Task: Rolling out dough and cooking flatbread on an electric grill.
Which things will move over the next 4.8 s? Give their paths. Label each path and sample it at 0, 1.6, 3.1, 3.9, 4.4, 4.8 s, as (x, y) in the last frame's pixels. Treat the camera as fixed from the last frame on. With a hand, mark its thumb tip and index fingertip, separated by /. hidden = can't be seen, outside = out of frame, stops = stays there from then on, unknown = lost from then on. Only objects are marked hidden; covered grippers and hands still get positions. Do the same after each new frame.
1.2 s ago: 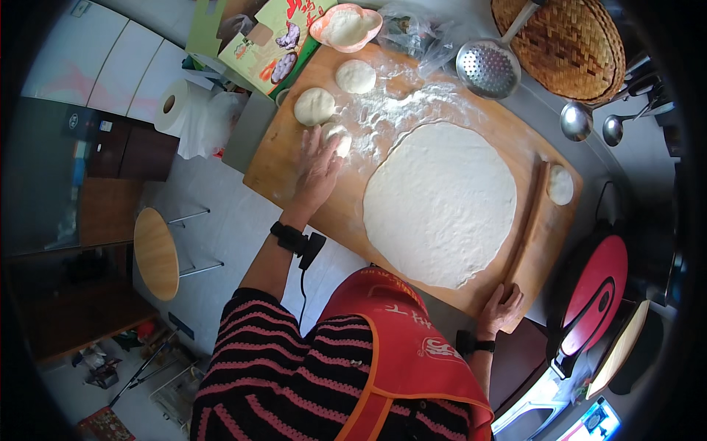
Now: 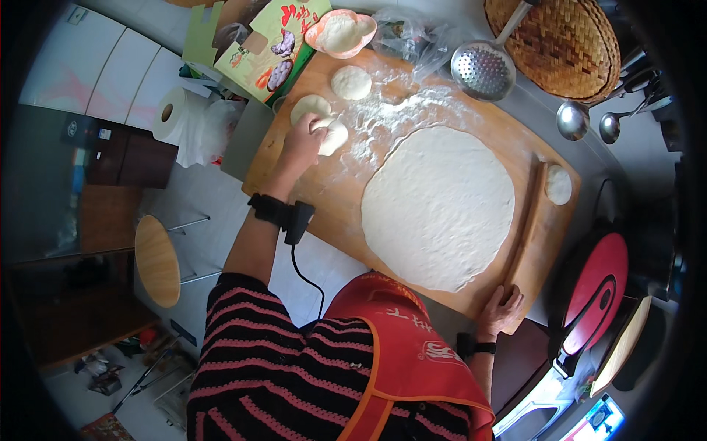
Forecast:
small dough piece: (330, 136) (371, 76) (409, 81) stops
left hand: (325, 130)/(322, 121) (368, 66)/(363, 62) (492, 295)/(486, 291) (537, 353)/(552, 352) (534, 357)/(551, 354) (541, 360)/(553, 356)
right hand: (501, 288)/(511, 286) (501, 292)/(511, 290) (494, 321)/(505, 314) (463, 373)/(461, 374) (463, 372)/(461, 373) (446, 376)/(441, 376)

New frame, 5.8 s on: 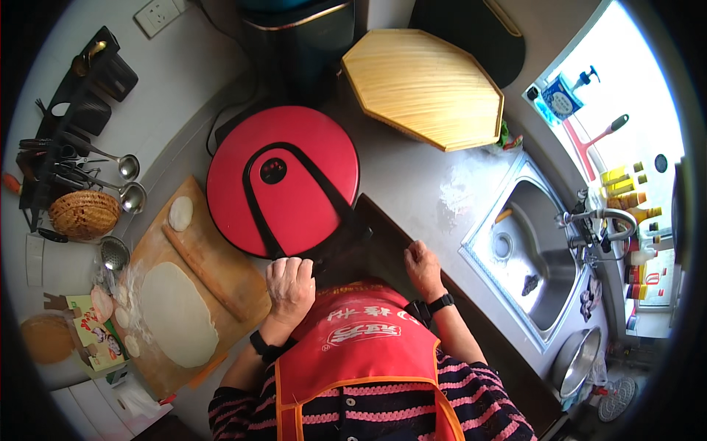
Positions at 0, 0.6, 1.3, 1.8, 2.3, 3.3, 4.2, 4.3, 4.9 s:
red electric grill lid: (283, 182) (282, 182) (242, 106) (238, 94) (257, 85) (235, 86) (286, 82) (272, 123) (276, 183)
half-cooked puffy flatbread: hidden hidden (271, 189) (246, 194) (268, 184) (273, 190) (281, 196) (330, 214) hidden
left hand: (306, 275)/(308, 263) (305, 273)/(308, 265) (160, 93)/(145, 82) (154, 45)/(147, 49) (164, 36)/(169, 35) (145, 40)/(149, 42) (183, 80)/(178, 79) (202, 148)/(195, 135) (285, 276)/(284, 270)
right hand: (407, 251)/(411, 251) (408, 248)/(413, 249) (407, 242)/(413, 243) (306, 247)/(309, 238) (277, 230)/(272, 217) (320, 176)/(317, 153) (328, 218)/(324, 201) (351, 218)/(345, 205) (407, 251)/(413, 252)

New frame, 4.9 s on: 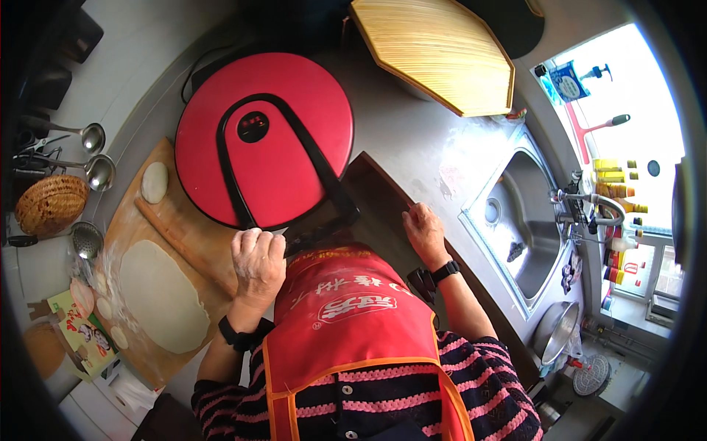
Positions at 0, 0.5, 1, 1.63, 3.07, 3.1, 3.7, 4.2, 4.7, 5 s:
left hand: (280, 247)/(279, 242) (300, 245)/(281, 239) (301, 237)/(282, 226) (311, 235)/(290, 226) (345, 215)/(325, 217) (344, 217)/(324, 218) (338, 222)/(322, 211) (339, 218)/(323, 216) (336, 229)/(321, 225) (339, 225)/(324, 223)
right hand: (406, 215)/(411, 216) (415, 217)/(423, 226) (441, 229)/(448, 242) (459, 221)/(462, 232) (462, 217)/(463, 225) (461, 217)/(463, 225) (458, 219)/(460, 227) (457, 219)/(460, 226) (458, 220)/(460, 227) (464, 197)/(466, 198)

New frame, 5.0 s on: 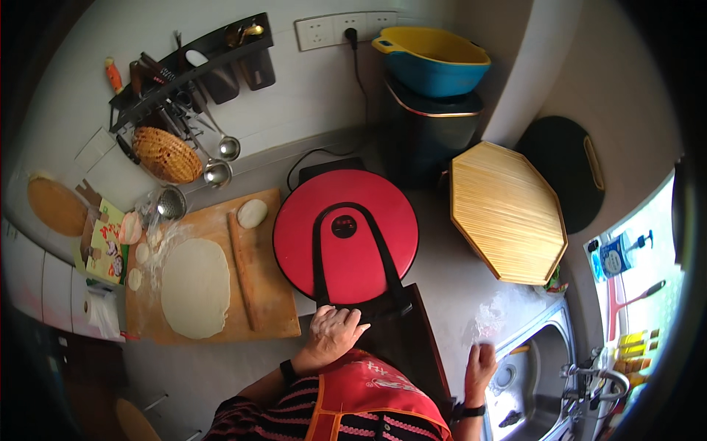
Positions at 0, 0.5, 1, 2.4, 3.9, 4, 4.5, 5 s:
left hand: (363, 326)/(353, 318) (356, 323)/(349, 311) (355, 328)/(347, 317) (365, 332)/(353, 321) (354, 327)/(351, 310) (357, 326)/(353, 310) (366, 325)/(359, 309) (348, 324)/(337, 303)
right hand: (475, 346)/(477, 348) (590, 398)/(655, 248) unknown

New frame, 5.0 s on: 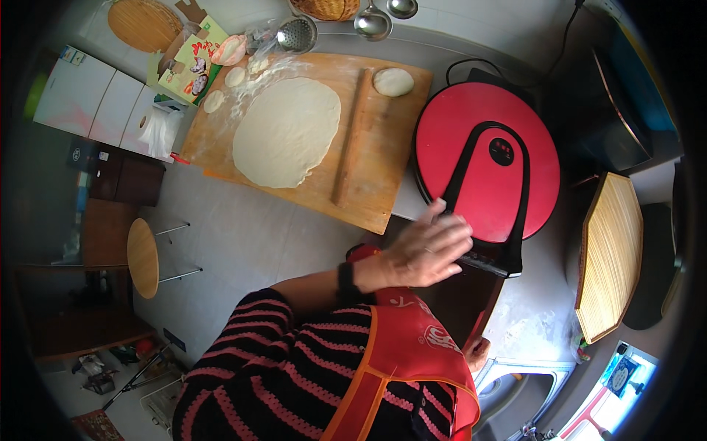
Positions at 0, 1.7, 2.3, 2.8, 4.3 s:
left hand: (452, 258)/(463, 232) (348, 163)/(333, 136) (312, 189)/(297, 158) (309, 194)/(298, 166) (318, 188)/(311, 170)

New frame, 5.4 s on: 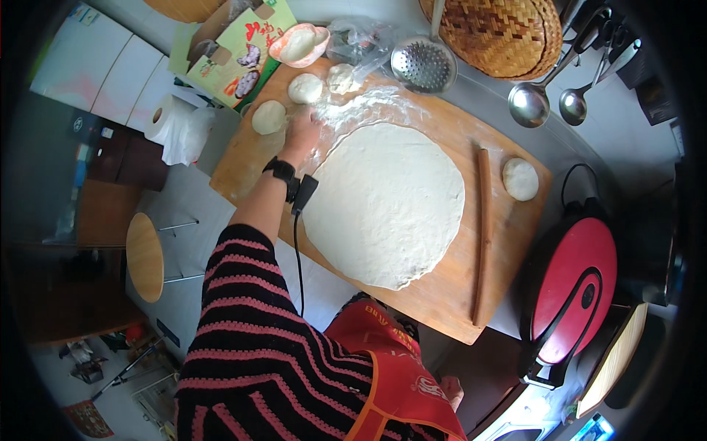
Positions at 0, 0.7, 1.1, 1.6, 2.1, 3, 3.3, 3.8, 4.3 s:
wooden rolling pin: (483, 237) (484, 228) (482, 227) (484, 305) (449, 318) (438, 313) (415, 322) (435, 323) (426, 325)
left hand: (320, 121)/(316, 115) (411, 267)/(414, 267) (409, 274)/(410, 271) (435, 250)/(441, 254) (356, 118)/(344, 86) (429, 252)/(439, 218) (370, 293)/(378, 257) (371, 304)/(370, 267) (386, 304)/(393, 267)
right hand: (447, 379)/(443, 383) (477, 311)/(495, 298) (473, 296)/(491, 281) (464, 363)/(469, 368) (439, 373)/(446, 377) (440, 362)/(451, 365) (431, 372)/(440, 373) (432, 375)/(441, 377) (427, 376)/(436, 381)

